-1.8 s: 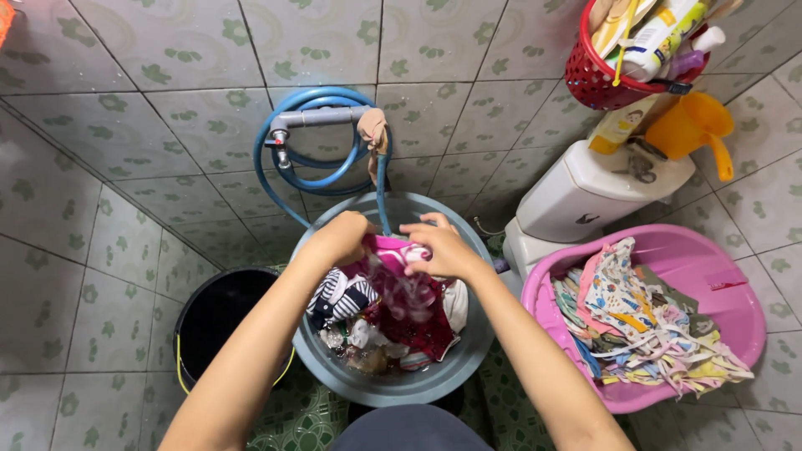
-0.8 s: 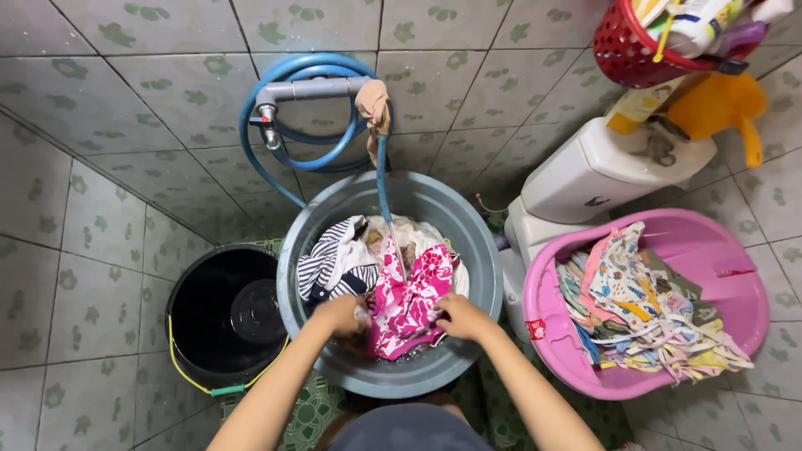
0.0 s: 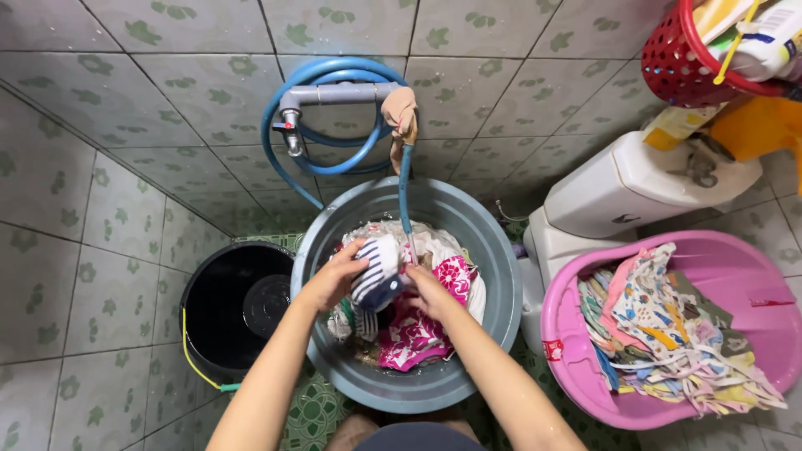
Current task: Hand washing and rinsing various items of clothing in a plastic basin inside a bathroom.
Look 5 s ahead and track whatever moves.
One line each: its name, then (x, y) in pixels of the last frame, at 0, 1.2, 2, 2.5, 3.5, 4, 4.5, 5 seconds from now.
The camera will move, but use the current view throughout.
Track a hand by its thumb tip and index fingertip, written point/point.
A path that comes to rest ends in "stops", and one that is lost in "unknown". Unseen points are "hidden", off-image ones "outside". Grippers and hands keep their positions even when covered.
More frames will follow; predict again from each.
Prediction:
magenta floral garment: (420, 326) (419, 315) (400, 291) (399, 297) (417, 303) (416, 299) (414, 309) (392, 310)
navy and white striped garment: (378, 272) (366, 252) (351, 252) (352, 276) (346, 292) (349, 279) (347, 284) (349, 276)
cream white garment: (439, 248) (439, 248) (439, 248) (439, 248) (425, 221) (432, 229) stops
left hand: (367, 262)/(376, 246) (398, 323)/(394, 280) (376, 288)/(375, 275) (365, 328)/(356, 310) (400, 272)/(388, 283) (378, 281)/(360, 268) (396, 305)/(385, 286) (358, 315)/(344, 302)
right hand: (404, 268)/(400, 271) (415, 318)/(423, 281) (408, 291)/(399, 257) (415, 321)/(415, 314) (409, 277)/(431, 241) (450, 292)/(464, 286) (402, 303)/(408, 275) (448, 295)/(446, 293)

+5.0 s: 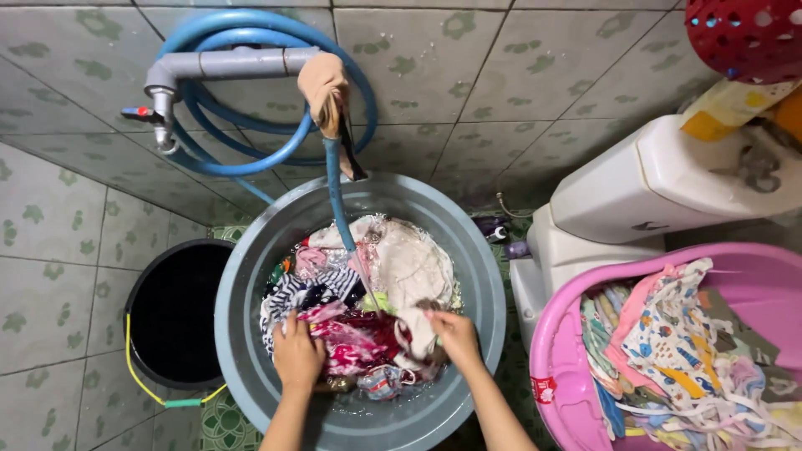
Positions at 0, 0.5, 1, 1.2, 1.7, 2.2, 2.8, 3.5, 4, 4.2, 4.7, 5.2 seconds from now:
magenta floral garment: (355, 341) (370, 331) (370, 347) stops
navy and white striped garment: (301, 301) (297, 304) (307, 329) stops
white printed garment with yellow trim: (670, 336) (670, 336) (670, 336) (670, 336) (690, 335) (723, 354) (737, 331) (504, 307) (437, 306) (446, 309) (411, 322) (437, 293)
light pink garment: (629, 326) (629, 326) (629, 326) (629, 326) (621, 341) (659, 342) (678, 355) (448, 320) (328, 295) (330, 302) (312, 381) (312, 381)
cream white garment: (411, 266) (413, 246) (429, 261) stops
left hand: (321, 337)/(306, 321) (371, 324)/(356, 288) (414, 297)/(409, 291) (482, 287)/(478, 288) (618, 326)/(609, 314) (638, 326)/(634, 318) (659, 329)/(658, 330) (445, 272)/(454, 244) (341, 258)/(338, 233) (353, 266)/(337, 240) (384, 225)/(391, 225) (387, 234)/(388, 215)
right hand: (429, 318)/(428, 315) (390, 305)/(391, 265) (409, 317)/(410, 293) (481, 322)/(483, 306) (662, 389)/(688, 347) (723, 376)/(732, 366) (755, 350)/(763, 341) (494, 263)/(502, 245) (439, 233)/(440, 251) (448, 238)/(454, 248) (430, 257)/(452, 239) (530, 223)/(532, 214)

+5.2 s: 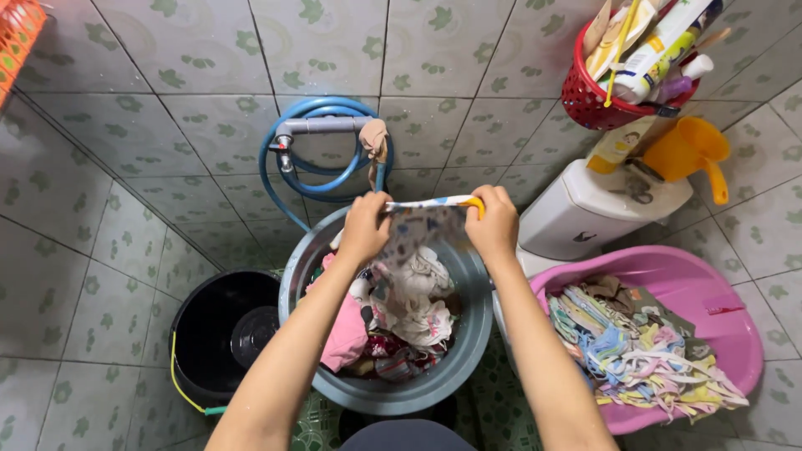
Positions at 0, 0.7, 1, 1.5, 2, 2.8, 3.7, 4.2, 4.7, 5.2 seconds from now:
white printed garment with yellow trim: (424, 238) (400, 288) (393, 287) (404, 300) (418, 286) (439, 295) stops
light pink garment: (341, 328) (328, 308) (332, 315) (332, 323) (339, 288) (372, 303) (367, 250) (384, 304) (400, 307) (398, 306)
pale grey printed garment: hidden hidden hidden hidden (345, 302) (448, 266) (423, 254) stops
left hand: (389, 222)/(390, 209) (384, 332)/(383, 295) (383, 328)/(380, 298) (371, 323)/(372, 296) (366, 314)/(370, 300) (331, 284)/(320, 293) (347, 236)/(336, 234) (391, 320)/(391, 297) (390, 336)/(383, 328) (376, 325)/(374, 319)
right hand: (474, 203)/(475, 197) (396, 341)/(392, 302) (392, 330)/(391, 297) (399, 335)/(393, 303) (429, 323)/(434, 300) (452, 242)/(459, 245) (431, 244)/(422, 227) (411, 321)/(402, 297) (406, 321)/(399, 298) (418, 315)/(407, 308)

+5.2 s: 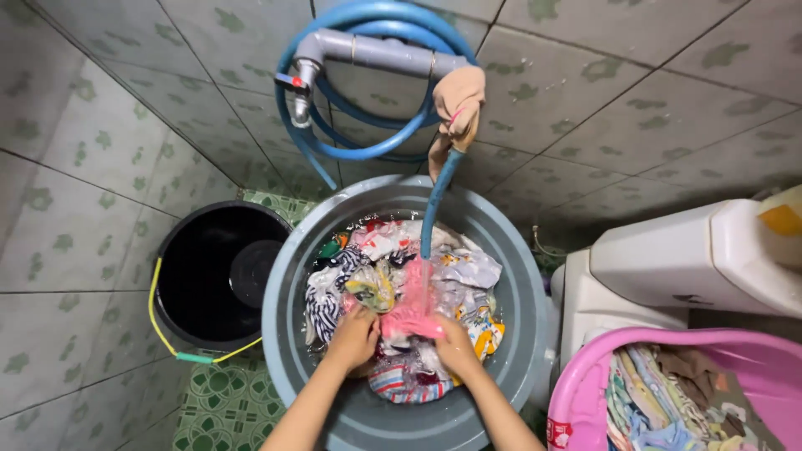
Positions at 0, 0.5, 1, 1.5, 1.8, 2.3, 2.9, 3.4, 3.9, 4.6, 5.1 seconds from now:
navy and white striped garment: (326, 298) (326, 298) (326, 298) (326, 298) (326, 298) (326, 298) (326, 298) (326, 298) (344, 269) (375, 272) (375, 272)
white printed garment with yellow trim: (481, 332) (481, 332) (481, 332) (481, 332) (481, 332) (481, 332) (481, 332) (495, 316) (431, 357) (413, 378) (413, 378)
light pink garment: (411, 311) (425, 305) (415, 302) (400, 305) (402, 293) (436, 304) (413, 304) (404, 299) (358, 359) (343, 351) (363, 381)
pale grey printed garment: (466, 273) (466, 273) (466, 273) (466, 273) (466, 273) (466, 273) (466, 273) (467, 270) (374, 330) hidden hidden
left hand: (378, 328)/(379, 317) (355, 280)/(376, 255) (382, 293)/(388, 271) (391, 326)/(395, 299) (388, 317)/(401, 299) (407, 286)/(402, 246) (409, 308)/(401, 283) (369, 312)/(368, 266) (353, 309)/(353, 280) (383, 319)/(369, 297) (390, 331)/(372, 292)
right hand: (433, 330)/(422, 316) (485, 308)/(478, 278) (450, 300)/(445, 284) (417, 326)/(412, 289) (424, 324)/(418, 290) (484, 291)/(487, 277) (429, 312)/(434, 287) (440, 298)/(460, 257) (366, 387)/(373, 349) (411, 332)/(426, 302) (433, 309)/(438, 293)

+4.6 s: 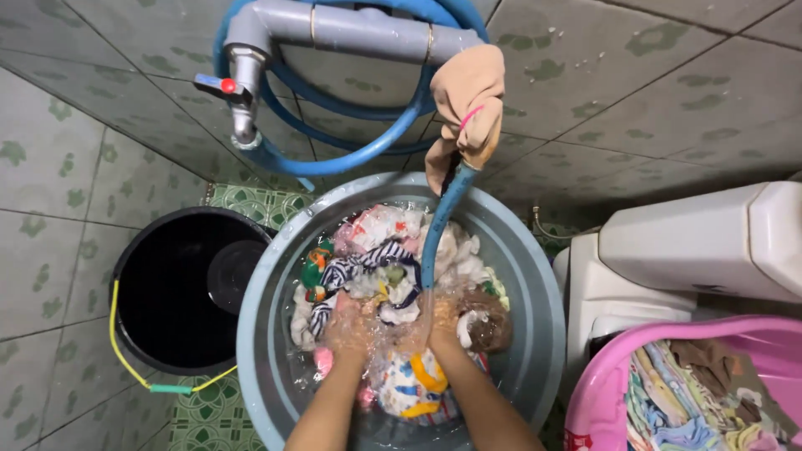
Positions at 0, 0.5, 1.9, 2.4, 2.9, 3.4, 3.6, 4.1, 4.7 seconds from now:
navy and white striped garment: (363, 269) (363, 269) (378, 252) (375, 297) (397, 296) hidden hidden hidden hidden
light pink garment: (336, 357) (360, 391) hidden hidden hidden hidden hidden hidden hidden
cream white garment: (457, 261) (457, 261) (428, 301) (450, 346) (430, 324) (410, 318) (405, 307) hidden hidden
white garment with red print: (382, 228) (382, 228) (382, 228) (382, 228) (382, 228) (382, 228) (382, 228) (393, 231) (378, 253)
tan brown garment: hidden hidden hidden hidden (443, 257) (443, 257) (443, 257) (450, 247) (457, 274)
left hand: (377, 318)/(359, 294) (385, 333)/(362, 291) (366, 281)/(354, 250) (369, 327)/(366, 293) (390, 363)/(384, 317) (383, 315)/(383, 280) (381, 311)/(380, 288) (368, 275)/(361, 241) (386, 302)/(372, 280)
right hand: (408, 327)/(423, 293) (431, 300)/(435, 282) (431, 283)/(435, 273) (461, 330)/(459, 308) (406, 348)/(431, 308) (388, 326)/(399, 299) (392, 323)/(411, 290) (422, 278)/(452, 237) (450, 292)/(460, 268)

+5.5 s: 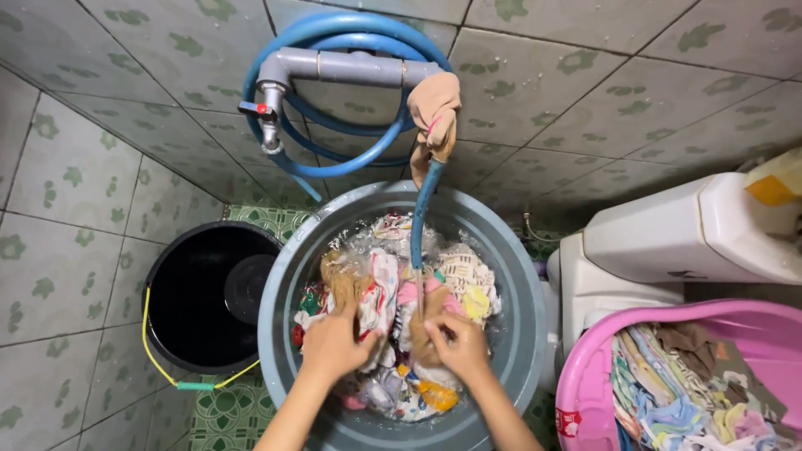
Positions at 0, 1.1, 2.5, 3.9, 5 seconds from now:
light pink garment: hidden hidden hidden (365, 302) (386, 318)
pale grey printed garment: (382, 388) (382, 388) (336, 338) (412, 331) (412, 342)
white garment with red print: (380, 291) (383, 301) (387, 353) hidden hidden
tan brown garment: (348, 286) (346, 273) (375, 258) stops
left hand: (379, 335)/(357, 300) (376, 338)/(378, 305) (364, 341)/(308, 328) (413, 370)/(406, 313) (386, 361)/(375, 323)
right hand: (425, 330)/(429, 322) (378, 264)/(403, 231) (409, 367)/(414, 359) (417, 321)/(427, 288) (414, 345)/(435, 333)

